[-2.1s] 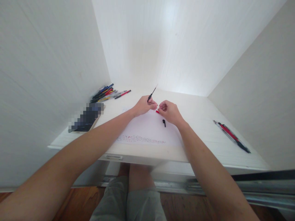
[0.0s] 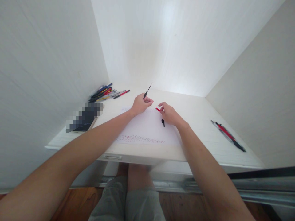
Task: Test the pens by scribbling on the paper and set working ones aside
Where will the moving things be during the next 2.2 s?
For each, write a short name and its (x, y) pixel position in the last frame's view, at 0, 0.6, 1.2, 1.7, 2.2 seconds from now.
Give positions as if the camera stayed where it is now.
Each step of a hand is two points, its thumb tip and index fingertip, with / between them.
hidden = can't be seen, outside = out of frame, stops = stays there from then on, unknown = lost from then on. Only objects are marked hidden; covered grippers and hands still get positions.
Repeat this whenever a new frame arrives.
right hand: (162, 112)/(158, 108) (158, 107)/(156, 106) stops

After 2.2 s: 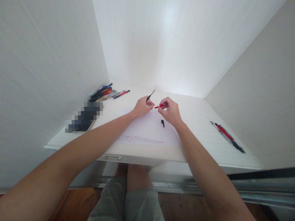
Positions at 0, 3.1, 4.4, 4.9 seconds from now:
red pen barrel: (159, 106) (166, 99) (169, 101) (170, 101)
black pen grip with ink refill: (148, 98) hidden (146, 93) (146, 93)
right hand: (160, 108)/(162, 106) (164, 100)/(164, 99) (167, 98)/(170, 97) (167, 99)/(170, 97)

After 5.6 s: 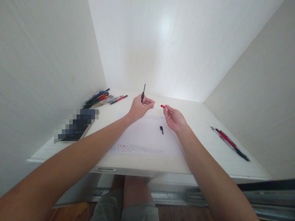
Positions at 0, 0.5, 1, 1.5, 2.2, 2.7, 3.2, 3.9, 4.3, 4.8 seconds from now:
red pen barrel: (164, 107) (159, 106) (158, 106) (157, 107) (160, 110) (163, 107) (165, 108) (163, 109) (161, 112) (160, 112)
black pen grip with ink refill: (143, 96) (137, 93) (141, 95) (140, 95) (146, 98) (146, 105) (145, 106) (146, 107) (151, 110) (150, 108)
left hand: (154, 105)/(146, 102) (153, 101)/(140, 100) (153, 103)/(146, 101) (153, 103)/(144, 102) (149, 92)/(144, 106) (150, 102)/(144, 111) (150, 104)/(142, 111) (152, 108)/(144, 112) (150, 109)/(152, 109) (151, 106)/(149, 107)
right hand: (166, 106)/(167, 104) (161, 107)/(165, 105) (160, 107)/(163, 106) (158, 108)/(161, 106) (157, 110)/(158, 106) (163, 109)/(161, 106) (165, 109)/(162, 107) (163, 110)/(159, 109) (160, 112)/(156, 112) (158, 113)/(156, 111)

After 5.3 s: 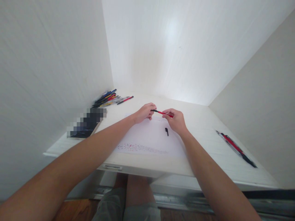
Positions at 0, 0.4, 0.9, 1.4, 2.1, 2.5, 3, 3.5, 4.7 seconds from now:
red pen barrel: (165, 114) (167, 112) (162, 112) (162, 113) (163, 116) (164, 121) stops
left hand: (157, 108)/(155, 109) (154, 106)/(152, 107) (154, 100)/(154, 103) (154, 100)/(157, 104) (160, 103)/(162, 103) (161, 103)/(157, 106) stops
right hand: (164, 115)/(162, 113) (164, 114)/(164, 112) (161, 115)/(162, 113) (160, 115)/(162, 115) (161, 113)/(160, 117) (159, 112)/(158, 118) stops

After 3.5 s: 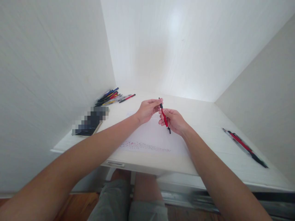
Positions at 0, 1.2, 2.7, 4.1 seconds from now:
red pen barrel: (165, 118) (166, 117) (166, 116) (182, 109)
black pen grip with ink refill: (161, 105) (161, 106) (162, 106) (191, 104)
left hand: (164, 98)/(161, 103) (162, 98)/(160, 102) (163, 100)/(164, 103) (166, 130)/(171, 132)
right hand: (161, 108)/(161, 114) (161, 111)/(161, 116) (161, 111)/(163, 116) (187, 104)/(184, 107)

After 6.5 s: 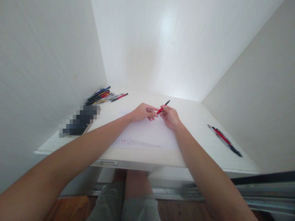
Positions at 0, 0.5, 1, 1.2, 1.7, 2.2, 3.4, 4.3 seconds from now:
red pen barrel: (160, 110) (168, 110) (174, 114) stops
black pen grip with ink refill: (167, 103) (164, 109) (162, 115) (161, 115) (161, 115) stops
black pen cap with clip: (156, 115) (169, 114) (182, 113) (181, 111) stops
left hand: (158, 116)/(160, 110) (162, 117)/(164, 111) (157, 127)/(155, 115) stops
right hand: (161, 104)/(162, 107) (163, 105)/(163, 106) (161, 115)/(162, 115) (161, 115)/(162, 117) (162, 115)/(163, 118) stops

